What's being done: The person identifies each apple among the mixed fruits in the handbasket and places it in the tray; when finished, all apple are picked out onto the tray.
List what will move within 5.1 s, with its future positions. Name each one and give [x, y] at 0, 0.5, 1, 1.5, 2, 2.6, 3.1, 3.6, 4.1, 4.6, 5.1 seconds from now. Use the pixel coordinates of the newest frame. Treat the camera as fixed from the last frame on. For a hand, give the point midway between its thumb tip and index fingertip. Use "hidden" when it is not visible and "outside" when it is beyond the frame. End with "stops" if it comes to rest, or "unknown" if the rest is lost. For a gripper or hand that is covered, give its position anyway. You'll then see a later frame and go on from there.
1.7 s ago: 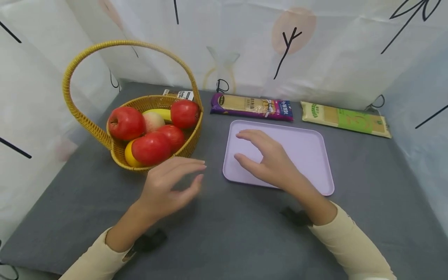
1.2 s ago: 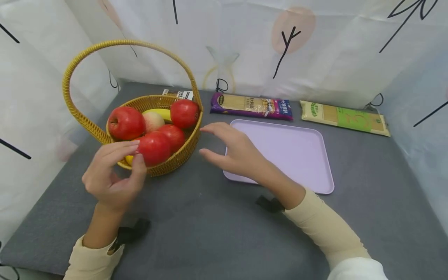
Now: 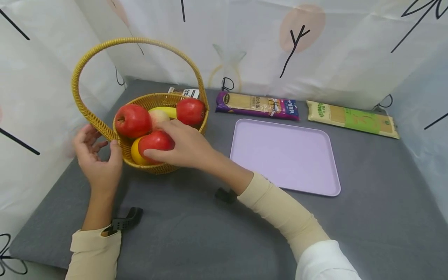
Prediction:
red apple: [156, 146] [157, 147] [155, 147] [163, 144] [176, 136] [197, 129] [214, 119] [232, 112] [244, 115] [245, 118] [246, 119]
right hand: [148, 142] [147, 143] [148, 144] [158, 141] [173, 137] [194, 130] [212, 119] [231, 110] [241, 112] [243, 115] [244, 117]

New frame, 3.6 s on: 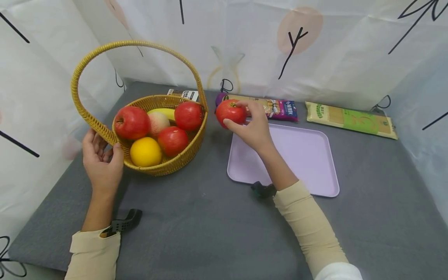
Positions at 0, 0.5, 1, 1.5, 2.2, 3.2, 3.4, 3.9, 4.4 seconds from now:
red apple: [231, 114] [242, 116] [244, 119] [245, 120] [246, 124] stops
right hand: [230, 112] [240, 113] [242, 116] [242, 118] [242, 121] [137, 125] [126, 126] [122, 129] [125, 128]

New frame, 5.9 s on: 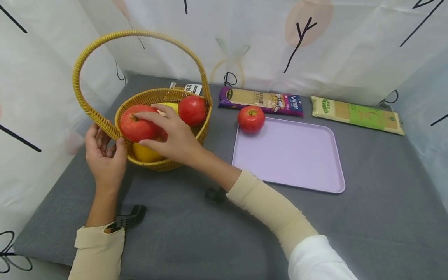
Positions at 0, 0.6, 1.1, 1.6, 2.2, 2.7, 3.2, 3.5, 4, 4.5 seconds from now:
red apple: [139, 124] [157, 129] [173, 127] [194, 123] [225, 111] [248, 102] [273, 100] [280, 109] [283, 117] [280, 121]
right hand: [136, 130] [154, 136] [170, 132] [191, 128] [222, 114] [247, 101] [271, 98] [279, 106] [284, 114] [281, 121]

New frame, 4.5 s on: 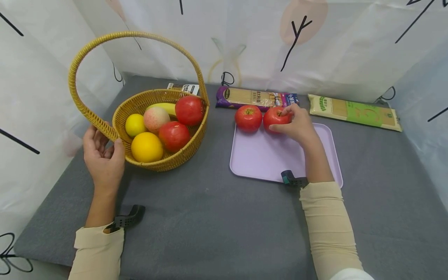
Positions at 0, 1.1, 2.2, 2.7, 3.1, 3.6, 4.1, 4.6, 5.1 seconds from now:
red apple: [189, 110] [189, 110] [180, 104] [173, 112] [171, 116] [173, 121] [178, 121] [186, 124] [202, 124]
right hand: [278, 120] [196, 117] [176, 101] [164, 104] [165, 114] [170, 120] [175, 118] [181, 123] [198, 123]

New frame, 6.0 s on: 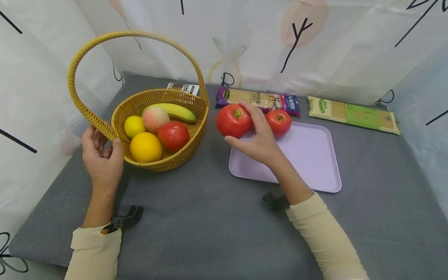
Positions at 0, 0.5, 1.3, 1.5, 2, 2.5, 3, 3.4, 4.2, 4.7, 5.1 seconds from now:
red apple: [234, 121] [251, 118] [297, 107] [303, 110] [313, 120] [310, 126] stops
right hand: [231, 119] [248, 116] [294, 103] [302, 105] [314, 116] [311, 121] [282, 107] [175, 137] [169, 140] [165, 142] [162, 142]

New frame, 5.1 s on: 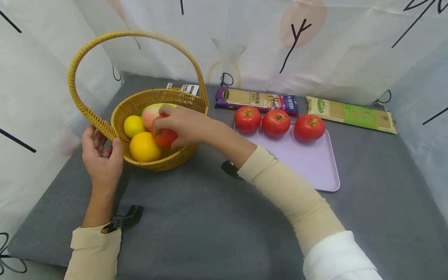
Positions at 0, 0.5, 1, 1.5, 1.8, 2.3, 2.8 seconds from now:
red apple: [167, 132] [170, 130] [176, 130] [192, 131] [207, 132] [233, 136] [246, 143]
right hand: [162, 142] [166, 141] [173, 140] [191, 141] [206, 141] [232, 144] [242, 149]

